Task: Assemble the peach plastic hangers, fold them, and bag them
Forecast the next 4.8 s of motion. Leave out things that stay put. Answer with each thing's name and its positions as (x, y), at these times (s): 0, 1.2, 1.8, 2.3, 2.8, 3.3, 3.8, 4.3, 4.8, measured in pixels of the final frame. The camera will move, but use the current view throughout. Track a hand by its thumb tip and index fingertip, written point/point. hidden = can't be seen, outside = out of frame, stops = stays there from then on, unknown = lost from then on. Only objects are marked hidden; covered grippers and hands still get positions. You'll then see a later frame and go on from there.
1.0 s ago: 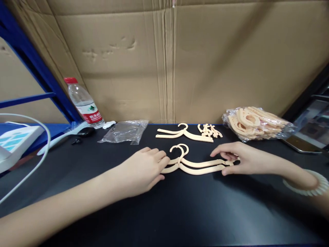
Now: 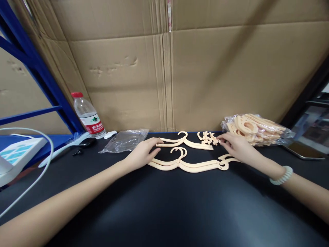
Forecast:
peach plastic hanger: (184, 141) (184, 139) (183, 131) (185, 134) (186, 137) (186, 138) (184, 134) (184, 133) (174, 140)
peach hanger end extension: hidden (222, 131) (230, 126) (227, 138) (221, 142) (225, 140) (232, 136) (233, 137) (229, 140)
left hand: (160, 149)/(164, 145) (163, 147)/(162, 144) (158, 147)/(155, 141) (156, 147)/(152, 142) (156, 147)/(152, 143) (155, 147)/(152, 144) (156, 150)/(155, 146) (159, 150)/(161, 145) (155, 152)/(157, 153)
right hand: (220, 142)/(215, 141) (227, 129)/(227, 130) (226, 138)/(226, 135) (223, 142)/(223, 143) (220, 150)/(221, 151) (220, 150)/(223, 150) (222, 146)/(226, 146) (223, 143)/(225, 144) (230, 138)/(229, 137)

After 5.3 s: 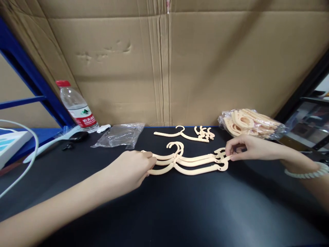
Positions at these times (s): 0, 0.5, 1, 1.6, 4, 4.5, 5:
peach plastic hanger: (181, 133) (181, 133) (181, 133) (181, 133) (181, 125) (175, 132) (169, 134)
left hand: (144, 169)/(146, 174) (161, 172)/(164, 170) (171, 179)/(179, 179) (171, 180)/(178, 180) (163, 140)/(167, 140) (156, 150)/(161, 148) (152, 154)/(157, 151)
right hand: (228, 160)/(229, 159) (234, 142)/(233, 143) outside (324, 163)/(318, 161) unknown

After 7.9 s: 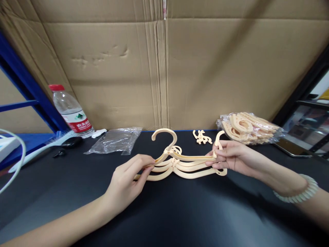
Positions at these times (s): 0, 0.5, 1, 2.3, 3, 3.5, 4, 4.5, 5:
peach plastic hanger: (174, 165) (174, 165) (174, 165) (174, 165) (172, 165) (178, 153) stops
peach plastic hanger: (173, 169) (173, 169) (173, 169) (173, 169) (171, 170) (178, 157) stops
peach plastic hanger: (175, 161) (175, 161) (175, 161) (175, 161) (173, 161) (178, 150) stops
peach plastic hanger: (168, 152) (169, 152) (171, 159) (176, 165) (174, 157) (179, 147) stops
peach hanger end extension: hidden hidden hidden (217, 154) (219, 154) (224, 148) stops
peach hanger end extension: (217, 140) (218, 139) (214, 142) (216, 154) (217, 152) (218, 145) stops
left hand: (151, 167)/(156, 166) (151, 167)/(155, 168) (150, 168)/(155, 170) (144, 191)/(150, 194) (157, 188)/(166, 165) (156, 168)/(163, 153) (155, 173)/(154, 178) (157, 179)/(154, 188) (157, 183)/(157, 187)
right hand: (214, 152)/(217, 153) (212, 154)/(215, 154) (210, 156)/(215, 156) (228, 174)/(230, 172) (195, 180)/(192, 157) (198, 163)/(194, 147) (200, 184)/(199, 187) (201, 192)/(198, 197) (200, 192)/(198, 197)

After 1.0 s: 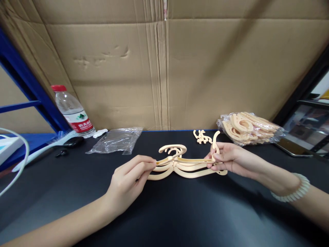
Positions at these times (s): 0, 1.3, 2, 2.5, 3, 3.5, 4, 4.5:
peach plastic hanger: (175, 165) (175, 165) (173, 164) (179, 152) stops
peach plastic hanger: (173, 169) (173, 169) (171, 169) (178, 156) stops
peach plastic hanger: (176, 161) (176, 161) (174, 160) (179, 149) stops
peach plastic hanger: (172, 158) (177, 164) (175, 156) (180, 146) stops
peach hanger end extension: hidden (218, 153) (219, 154) (224, 147) stops
peach hanger end extension: (215, 141) (216, 153) (218, 151) (219, 144) stops
left hand: (151, 167)/(156, 169) (146, 190)/(151, 193) (158, 187)/(166, 164) (157, 167)/(163, 152) (156, 172)/(155, 177) (158, 178)/(155, 187) (158, 182)/(158, 186) (162, 188)/(164, 191)
right hand: (210, 156)/(215, 155) (229, 174)/(230, 172) (196, 179)/(192, 156) (198, 163)/(194, 146) (201, 183)/(199, 187) (201, 191)/(198, 196) stops

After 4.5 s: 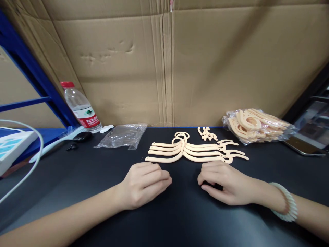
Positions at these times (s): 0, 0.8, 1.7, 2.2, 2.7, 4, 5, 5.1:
peach plastic hanger: (183, 153) (183, 153) (183, 153) (183, 153) (180, 157) (215, 151) (213, 162) (212, 164)
peach hanger end extension: hidden hidden (204, 136) (191, 133) (131, 154) (145, 144) (150, 148) (149, 149)
left hand: (167, 181)/(170, 184) (156, 176)/(161, 186) (165, 174)/(159, 183) (167, 180)/(177, 171) (156, 155)/(155, 160) (159, 157)/(159, 160) (164, 167)/(157, 171) (163, 166)/(154, 170)
right hand: (205, 185)/(203, 190) (211, 146)/(211, 150) (209, 137)/(206, 139) (207, 123)/(205, 124) (177, 162)/(178, 166) (215, 154)/(211, 156) (213, 166)/(207, 164) (211, 169)/(206, 168)

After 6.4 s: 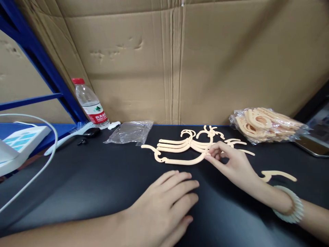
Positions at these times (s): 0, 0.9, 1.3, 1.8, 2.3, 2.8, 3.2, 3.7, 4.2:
peach plastic hanger: (190, 145) (193, 146) (193, 138) (194, 140) (194, 140) (194, 140) (194, 140) (192, 138) (193, 133)
peach plastic hanger: (207, 152) (199, 156) stops
peach plastic hanger: (191, 141) (193, 142) (192, 135) stops
peach plastic hanger: (191, 139) (192, 138) (191, 131) stops
peach hanger end extension: (155, 151) (148, 167) (145, 175) stops
peach hanger end extension: hidden hidden hidden (210, 128) (210, 130) (212, 129) (196, 142) (155, 128) (135, 120)
left hand: (191, 219)/(204, 202) (180, 150)/(184, 143) (181, 141)/(184, 136) (185, 166)/(189, 148) (190, 192)/(190, 165) (191, 195)/(188, 200) (182, 162)/(178, 177) (169, 150)/(166, 150) (150, 137)/(150, 137)
right hand: (207, 155)/(209, 155) (211, 148)/(209, 151) (210, 141)/(206, 140) (216, 126)/(211, 126) (210, 130)/(212, 129) (216, 125)/(217, 126) (204, 133)/(203, 136) (197, 134)/(195, 135) (198, 135)/(201, 137)

